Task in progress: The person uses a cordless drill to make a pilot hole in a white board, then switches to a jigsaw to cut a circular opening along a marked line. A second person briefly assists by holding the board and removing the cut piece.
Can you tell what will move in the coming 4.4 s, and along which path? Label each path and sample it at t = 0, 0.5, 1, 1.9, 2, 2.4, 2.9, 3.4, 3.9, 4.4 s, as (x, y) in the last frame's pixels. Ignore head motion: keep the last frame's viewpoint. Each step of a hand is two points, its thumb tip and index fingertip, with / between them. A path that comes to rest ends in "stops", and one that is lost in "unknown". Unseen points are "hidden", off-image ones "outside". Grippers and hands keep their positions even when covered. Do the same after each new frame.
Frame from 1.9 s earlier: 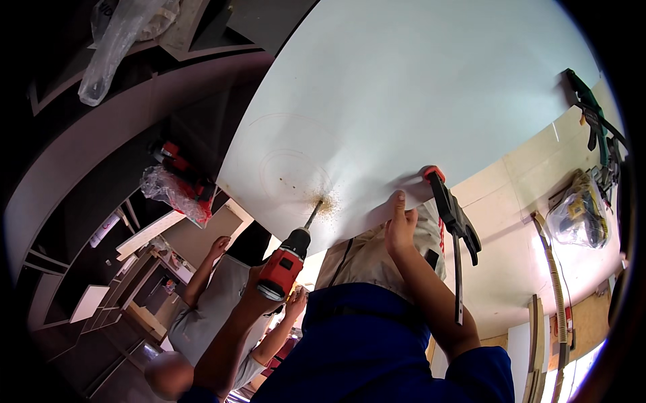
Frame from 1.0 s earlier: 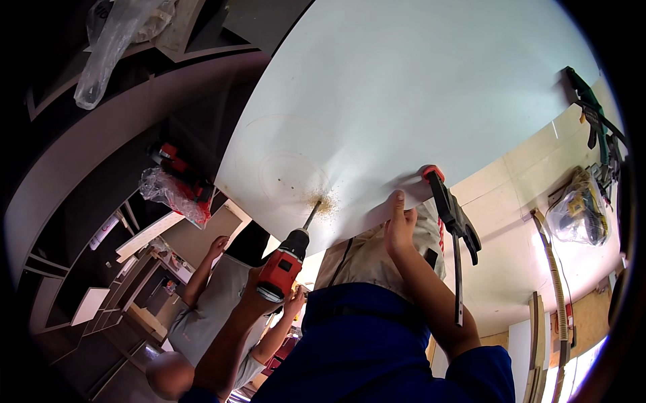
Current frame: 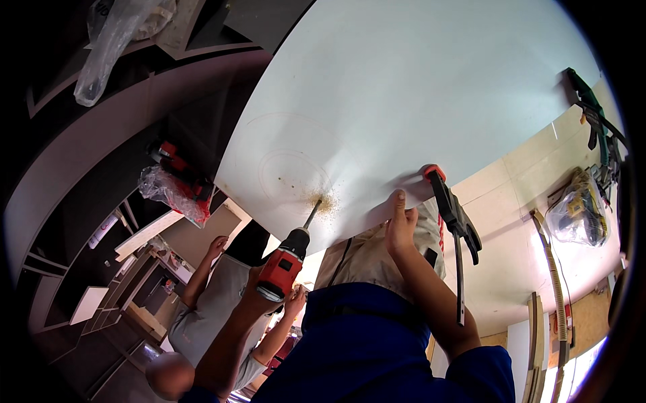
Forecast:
left hand: (297, 298)/(297, 291) (297, 297)/(295, 296) (290, 290)/(290, 287) (295, 291)/(292, 285) (296, 291)/(293, 285) (296, 291)/(293, 285) (295, 292)/(292, 286) (289, 292)/(299, 283) (280, 287)/(290, 278) (278, 286)/(286, 275)

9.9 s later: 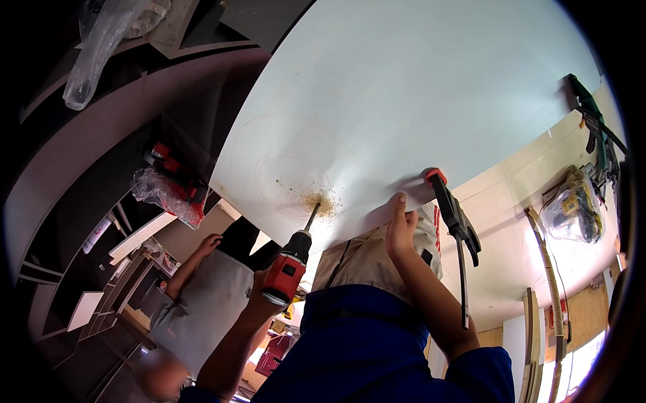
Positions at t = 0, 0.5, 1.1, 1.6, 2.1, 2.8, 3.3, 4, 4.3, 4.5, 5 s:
red and black cordless drill with long bit: (287, 272) (287, 273) (297, 235) (304, 237) (297, 236) (270, 272) (285, 321) (365, 341) (471, 340) (499, 394) hidden
left hand: (298, 285)/(296, 271) (297, 283)/(296, 270) (301, 252)/(302, 245) (309, 250)/(306, 242) (307, 251)/(303, 243) (283, 288)/(279, 281) (298, 325)/(291, 316) (343, 386)/(322, 368) outside (331, 356)/(331, 343) (349, 296)/(341, 277)
right hand: (402, 194)/(393, 198) (401, 195)/(393, 197) (399, 200)/(394, 206) (412, 195)/(402, 195) (406, 189)/(398, 187) (404, 177)/(398, 172) (415, 181)/(404, 180) (350, 337)/(344, 315) (437, 362)/(429, 368) outside unknown

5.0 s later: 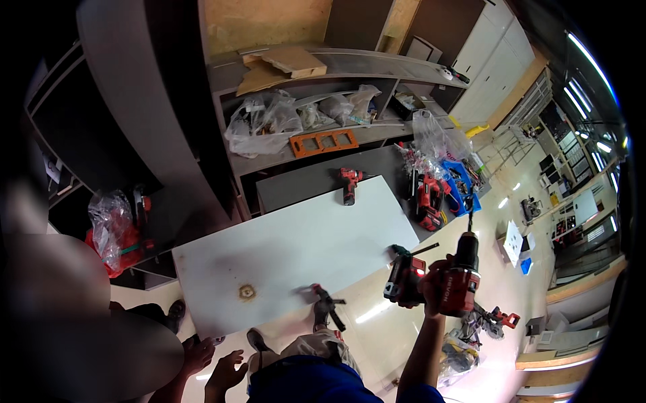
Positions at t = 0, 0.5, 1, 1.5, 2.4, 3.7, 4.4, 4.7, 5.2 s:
red and black cordless drill with long bit: (454, 284) (488, 225) (432, 161) (396, 152) stops
red and black cordless jigsaw: (429, 198) (429, 198) (429, 198) (429, 198) (429, 198) (436, 150) (262, 266) (258, 262) (256, 270)
left hand: (249, 366)/(243, 353) (225, 314)/(256, 319) (240, 300)/(255, 292) (238, 304)/(241, 296) (277, 328)/(274, 322) (344, 374)/(341, 372) (386, 387)/(383, 388) (355, 400)/(352, 400) outside
right hand: (448, 278)/(447, 254) (467, 219)/(474, 207) (418, 165)/(423, 154) (386, 157)/(395, 149) (435, 211)/(443, 211) (451, 134)/(437, 126) (282, 249)/(269, 254) (281, 250)/(267, 256) (283, 260)/(266, 264)

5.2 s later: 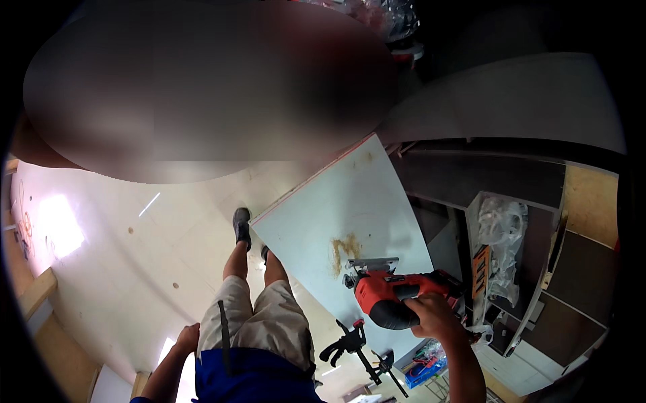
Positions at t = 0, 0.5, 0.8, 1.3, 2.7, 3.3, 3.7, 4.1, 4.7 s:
red and black cordless jigsaw: (399, 297) (397, 296) (395, 297) (384, 288) stops
left hand: (204, 333)/(201, 331) (208, 329)/(203, 327) (209, 329)/(205, 327) (211, 332)/(208, 330) (304, 291)/(316, 274) (309, 287)/(324, 274) (306, 271)/(315, 254) (315, 277)/(319, 263) (316, 279)/(323, 274)
right hand: (416, 325)/(406, 304) (417, 321)/(407, 301) (412, 322)/(402, 302) (404, 311)/(399, 295) (394, 310)/(391, 300) stops

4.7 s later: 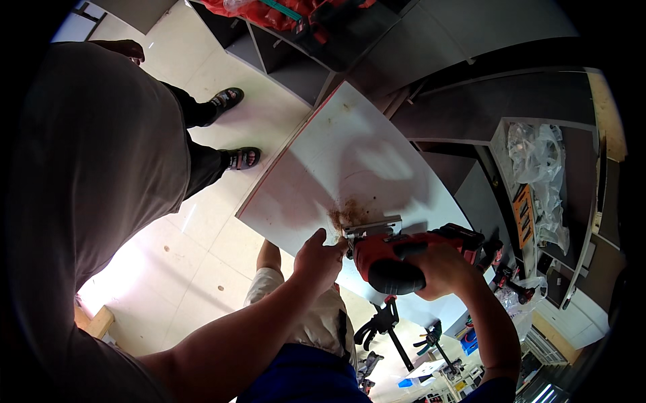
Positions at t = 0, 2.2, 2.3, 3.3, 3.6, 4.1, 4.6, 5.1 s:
left hand: (332, 258)/(339, 251) (282, 305)/(286, 294) (282, 305)/(286, 293) (279, 311)/(282, 298) (274, 309)/(277, 295) (263, 314)/(265, 300) (282, 352)/(292, 331) (286, 346)/(289, 327)
right hand: (419, 284)/(412, 273) (409, 274)/(399, 252) (410, 273)/(398, 252) (406, 273)/(401, 252) (403, 274)/(402, 253) (401, 277)/(400, 252) (403, 276)/(404, 253) (407, 270)/(405, 254)

